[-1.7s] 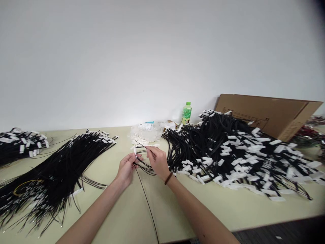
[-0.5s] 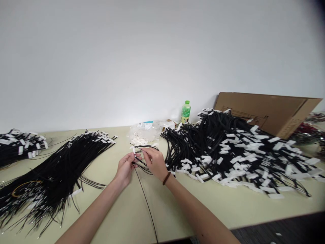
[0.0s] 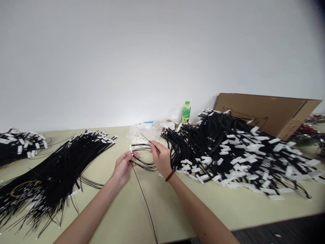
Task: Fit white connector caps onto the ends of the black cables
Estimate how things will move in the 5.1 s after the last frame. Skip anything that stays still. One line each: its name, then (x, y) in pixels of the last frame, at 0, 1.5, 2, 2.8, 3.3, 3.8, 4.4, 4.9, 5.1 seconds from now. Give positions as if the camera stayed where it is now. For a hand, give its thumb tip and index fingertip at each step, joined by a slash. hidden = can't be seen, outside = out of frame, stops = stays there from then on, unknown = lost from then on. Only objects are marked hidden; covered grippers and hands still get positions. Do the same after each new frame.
right hand: (153, 145)/(148, 143) (155, 144)/(153, 143) (154, 145)/(151, 144) (152, 146)/(149, 146) (151, 147)/(148, 146) (150, 148)/(146, 148) (148, 150)/(144, 149) (147, 151)/(142, 149) (146, 152)/(141, 151)

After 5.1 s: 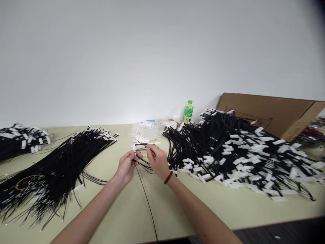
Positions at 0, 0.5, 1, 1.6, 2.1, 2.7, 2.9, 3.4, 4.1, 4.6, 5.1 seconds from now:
looped black cable bundle with white connectors: (145, 158) (145, 159) (145, 158) (145, 158) (145, 153) (145, 152) (144, 153) (145, 152) (147, 155) (153, 158) (153, 158)
left hand: (136, 152)/(138, 152) (136, 152)/(138, 152) (135, 151)/(138, 152) (135, 151)/(139, 151) (130, 149)/(134, 148) (133, 149)/(136, 149) (133, 149)/(134, 150) (133, 149)/(135, 150) (134, 151)/(137, 151) (141, 152)/(142, 154) (142, 151)/(142, 154)
right hand: (148, 149)/(144, 148) (147, 150)/(142, 149) (147, 150)/(142, 148) (147, 150)/(142, 149) (158, 140)/(155, 140) (178, 134)/(177, 135) (182, 131)/(182, 132) (187, 119)/(185, 122) (171, 135)/(168, 134) (186, 129)/(183, 126) (174, 135)/(171, 134)

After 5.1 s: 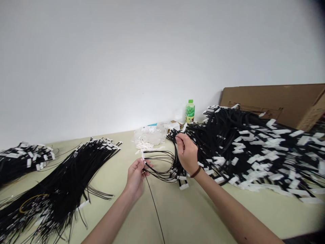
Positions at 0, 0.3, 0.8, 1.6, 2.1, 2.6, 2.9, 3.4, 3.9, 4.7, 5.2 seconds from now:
looped black cable bundle with white connectors: (159, 165) (148, 155) (140, 151) (151, 160) (157, 164) (158, 165) (155, 161) (156, 163) (155, 166) (158, 167) (156, 169)
left hand: (146, 159)/(147, 162) (132, 156)/(135, 156) (124, 156)/(128, 154) (137, 157)/(139, 159) (144, 160)/(146, 161) (144, 161)/(146, 161) (139, 160)/(143, 160) (140, 159)/(144, 159) (140, 161)/(144, 162) (144, 159)/(146, 163) (143, 161)/(146, 165)
right hand: (178, 138)/(175, 138) (182, 135)/(181, 136) (171, 144)/(168, 147) (171, 141)/(166, 144) (182, 135)/(180, 142) (197, 131)/(185, 136) (189, 131)/(181, 139) (191, 132)/(182, 137) (181, 136)/(176, 139) (172, 144)/(167, 147) (178, 139)/(174, 139)

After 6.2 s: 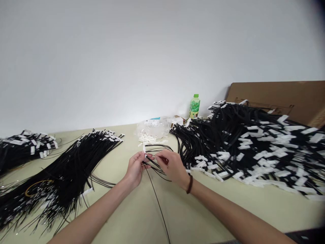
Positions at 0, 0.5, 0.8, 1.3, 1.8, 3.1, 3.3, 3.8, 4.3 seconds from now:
left hand: (146, 152)/(149, 155) (146, 154)/(150, 156) (146, 155)/(149, 156) (148, 154)/(150, 157) (149, 154)/(150, 157) (149, 154)/(151, 158) (150, 154)/(151, 158) (152, 155)/(153, 161) (147, 153)/(147, 156)
right hand: (157, 156)/(156, 162) (155, 165)/(155, 169) (155, 166)/(156, 170) (157, 160)/(157, 165) (156, 158)/(157, 164) (158, 158)/(157, 162) (158, 158)/(157, 162) (156, 160)/(157, 166) (151, 168)/(146, 165)

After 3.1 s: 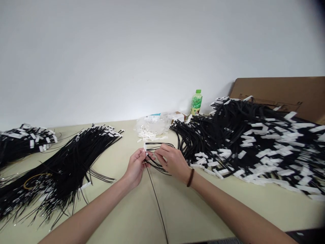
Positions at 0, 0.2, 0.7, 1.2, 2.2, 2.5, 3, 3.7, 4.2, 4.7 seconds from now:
left hand: (148, 150)/(150, 154) (148, 150)/(150, 154) (151, 151)/(152, 157) (145, 149)/(146, 152) (142, 149)/(144, 150) (144, 149)/(147, 152) stops
right hand: (157, 154)/(156, 158) (157, 154)/(156, 158) (154, 156)/(156, 162) (149, 164)/(144, 161) (184, 127)/(180, 130) (169, 139)/(165, 139) (156, 154)/(158, 160) stops

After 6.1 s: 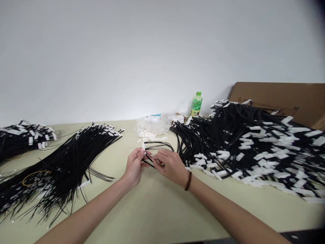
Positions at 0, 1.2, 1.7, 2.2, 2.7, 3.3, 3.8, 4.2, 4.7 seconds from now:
right hand: (154, 158)/(156, 164) (152, 161)/(154, 166) (152, 162)/(154, 168) (160, 151)/(156, 152) (159, 153)/(155, 154) (156, 155)/(154, 157) (155, 156)/(153, 157) (154, 157)/(150, 156) (154, 158)/(150, 157)

